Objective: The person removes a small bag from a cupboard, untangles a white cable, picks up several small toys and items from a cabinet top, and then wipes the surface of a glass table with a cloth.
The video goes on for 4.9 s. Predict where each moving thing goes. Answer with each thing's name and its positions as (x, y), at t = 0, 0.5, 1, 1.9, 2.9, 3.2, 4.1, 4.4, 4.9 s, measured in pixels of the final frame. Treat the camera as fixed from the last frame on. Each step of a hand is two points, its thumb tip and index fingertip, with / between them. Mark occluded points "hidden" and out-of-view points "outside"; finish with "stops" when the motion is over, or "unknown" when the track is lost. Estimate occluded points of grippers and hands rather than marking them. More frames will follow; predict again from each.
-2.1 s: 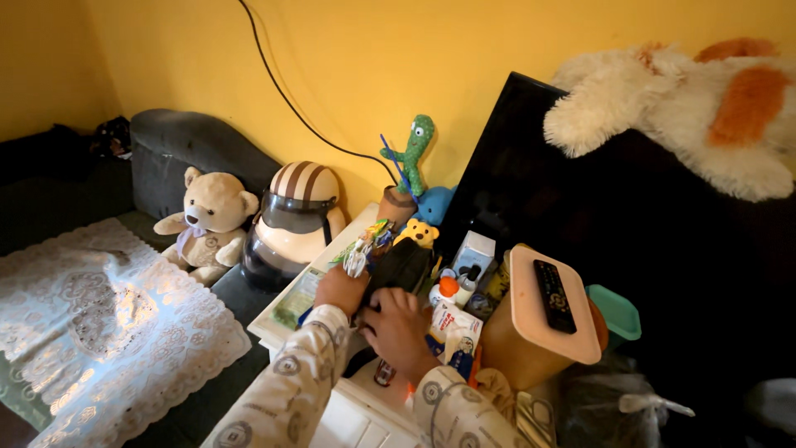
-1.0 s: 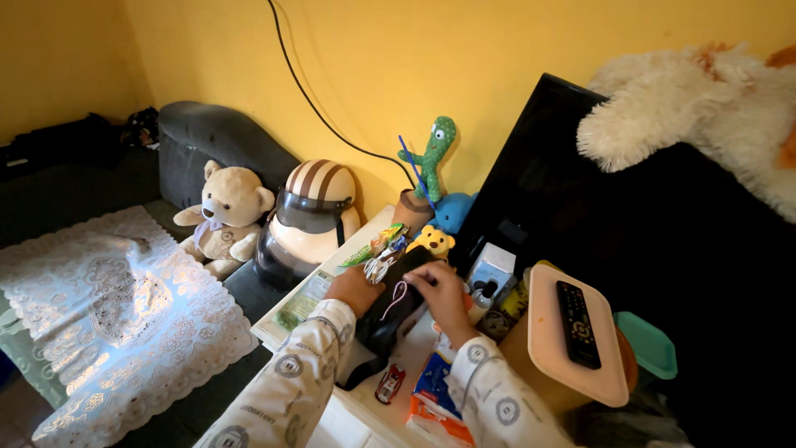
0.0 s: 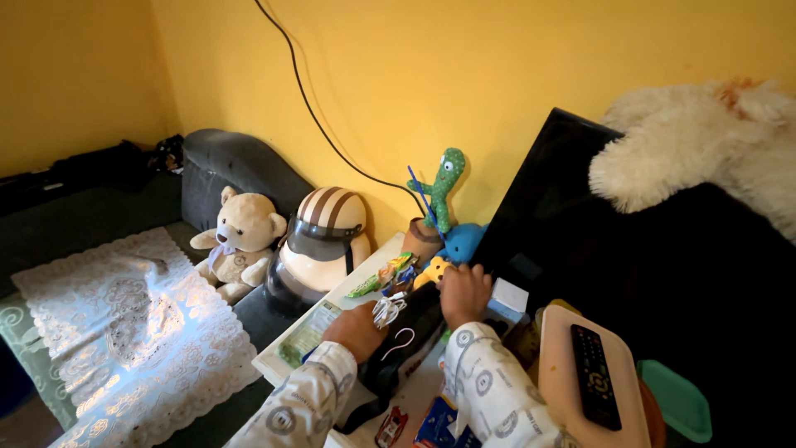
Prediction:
white cable: (388, 310) (408, 274) (441, 282) (422, 303) (434, 322) (432, 317) (417, 312) (419, 318) (426, 320)
small black zip bag: (408, 330) (414, 331) (402, 353) (396, 364) (411, 337) (409, 335) (394, 352) (392, 357) (393, 362)
left hand: (386, 326)/(379, 315) (416, 311)/(421, 271) (434, 268)/(433, 291) (411, 333)/(405, 299) (423, 333)/(417, 316) (421, 335)/(416, 322) (394, 328)/(391, 323) (409, 316)/(393, 290) (415, 330)/(419, 323)
right hand: (439, 282)/(447, 281) (442, 269)/(445, 264) (437, 293)/(418, 284) (415, 309)/(413, 305) (456, 327)/(470, 300) (438, 336)/(457, 314) (399, 334)/(423, 307) (402, 359)/(415, 326) (387, 349)/(391, 331)

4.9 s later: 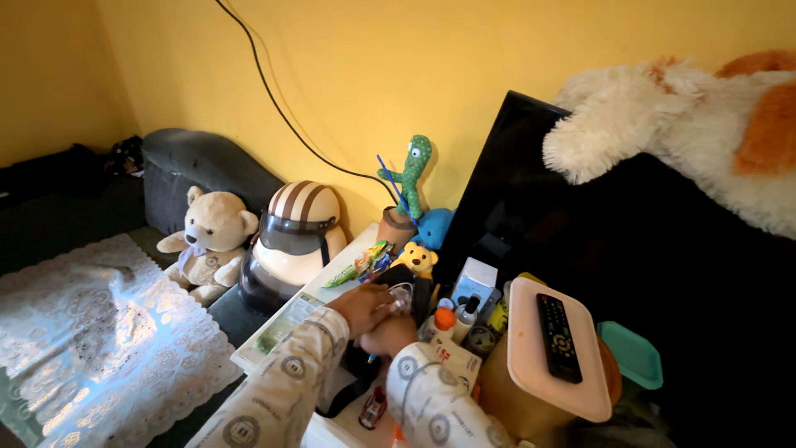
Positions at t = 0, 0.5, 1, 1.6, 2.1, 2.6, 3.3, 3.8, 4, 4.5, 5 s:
small black zip bag: (369, 342) (375, 336) (374, 335) (378, 315) (379, 319) (375, 312) (391, 315) (392, 324) (395, 323) (401, 320) (403, 320)
left hand: (389, 310)/(393, 303) (384, 311)/(379, 310) (376, 306)/(384, 292) (376, 290)/(376, 276) (369, 289)/(374, 263) (389, 285)/(382, 267) (418, 277)/(417, 269) (415, 274)/(415, 269) stops
right hand: (362, 329)/(366, 313) (383, 341)/(380, 332) (379, 338)/(377, 330) (383, 306)/(393, 294) (377, 303)/(377, 306) (376, 308)/(383, 300) (404, 302)/(405, 299) (406, 307)/(409, 305) (418, 292)/(414, 290) (418, 272)/(427, 280) (417, 276)/(425, 278)

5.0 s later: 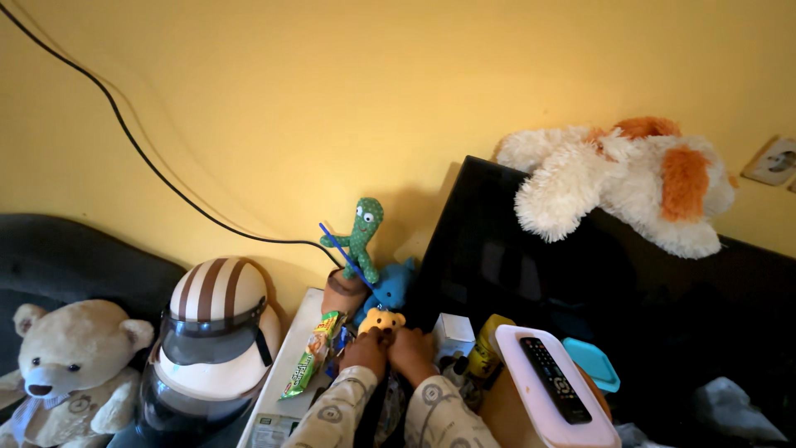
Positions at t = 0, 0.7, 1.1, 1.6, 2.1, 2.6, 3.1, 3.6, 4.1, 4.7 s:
small black zip bag: (387, 398) (387, 400) (385, 403) (385, 413) (381, 437) (383, 438) (386, 429) (384, 429) (383, 428) (397, 377)
left hand: (386, 341)/(378, 336) (385, 338)/(380, 332) (384, 338)/(379, 332) (397, 354)/(393, 341) (394, 364)/(393, 351) (391, 364)/(391, 350) (386, 364)/(389, 351) (385, 363)/(388, 350) (384, 365)/(387, 350) (455, 338)/(460, 308)
right hand: (387, 343)/(393, 341) (392, 346)/(395, 343) (394, 363)/(397, 361) (395, 383)/(399, 379) (395, 400)/(399, 397) (390, 435)/(396, 432) outside outside outside (485, 350)/(482, 336)

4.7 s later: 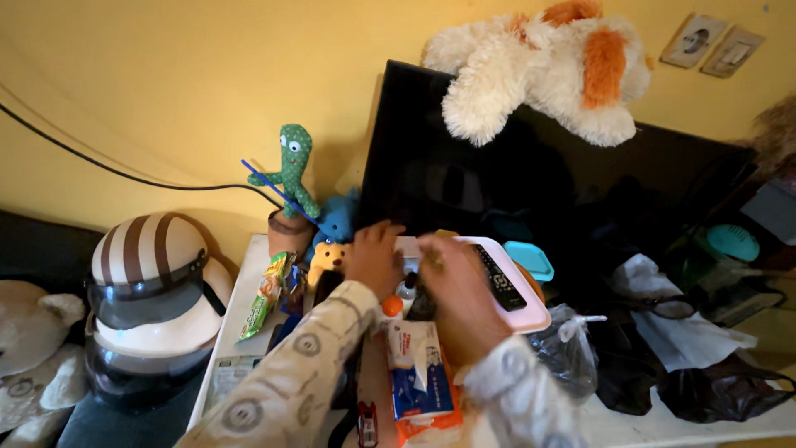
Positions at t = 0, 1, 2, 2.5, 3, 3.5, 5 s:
yellow plastic tube container: hidden (434, 271) (432, 252) (441, 217) (432, 218) (404, 305) (399, 323)
yellow container lid: (445, 234) (440, 238) (439, 221) (452, 184) (442, 190) (411, 285) (414, 297)
left hand: (399, 256)/(400, 226) (422, 274)/(426, 240) (425, 269)/(416, 234) (454, 237)/(427, 190) (459, 231)/(425, 194) (419, 305)/(399, 278) (427, 327)/(397, 282)
right hand: (424, 260)/(420, 248) (433, 243)/(455, 237) (428, 226)/(455, 213) (437, 193)/(468, 172) (424, 197)/(457, 170) (378, 295)/(413, 259) (392, 301)/(404, 270)

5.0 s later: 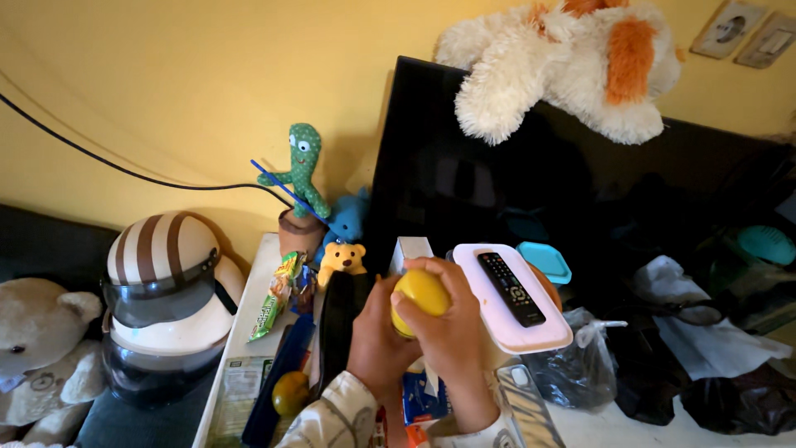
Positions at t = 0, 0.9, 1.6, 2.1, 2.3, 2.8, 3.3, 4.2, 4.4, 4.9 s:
yellow plastic tube container: (407, 320) (401, 332) (402, 353) (405, 346) (408, 348) (409, 349) (411, 350) (410, 350) (411, 355) (385, 368)
yellow container lid: (422, 294) (444, 321) (439, 345) (435, 363) (435, 363) (435, 363) (435, 363) (435, 363) (435, 363) hidden
pale yellow cloth: hidden (402, 317) (401, 339) (403, 336) (406, 339) (407, 342) (413, 342) (460, 298) (449, 302) (364, 301)
left hand: (436, 325)/(405, 278) (431, 347)/(390, 297) (416, 371)/(397, 321) (421, 366)/(403, 304) (425, 365)/(403, 302) (419, 352)/(407, 306) (428, 359)/(412, 310) (430, 364)/(400, 307) (431, 370)/(409, 310) (276, 318)/(303, 267)
right hand: (399, 298)/(411, 266) (439, 313)/(451, 294) (416, 364)/(424, 329) (431, 319)/(423, 307) (411, 338)/(407, 323) (403, 347)/(400, 328) (415, 338)/(415, 333) (526, 288)/(525, 284) (517, 293)/(516, 288) (444, 293)/(431, 272)

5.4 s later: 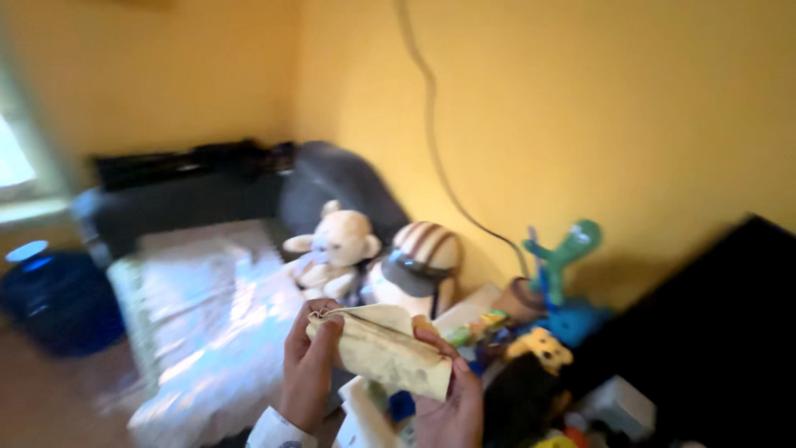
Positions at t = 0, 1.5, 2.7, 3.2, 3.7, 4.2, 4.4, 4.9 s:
right hand: (463, 360)/(426, 333) outside unknown

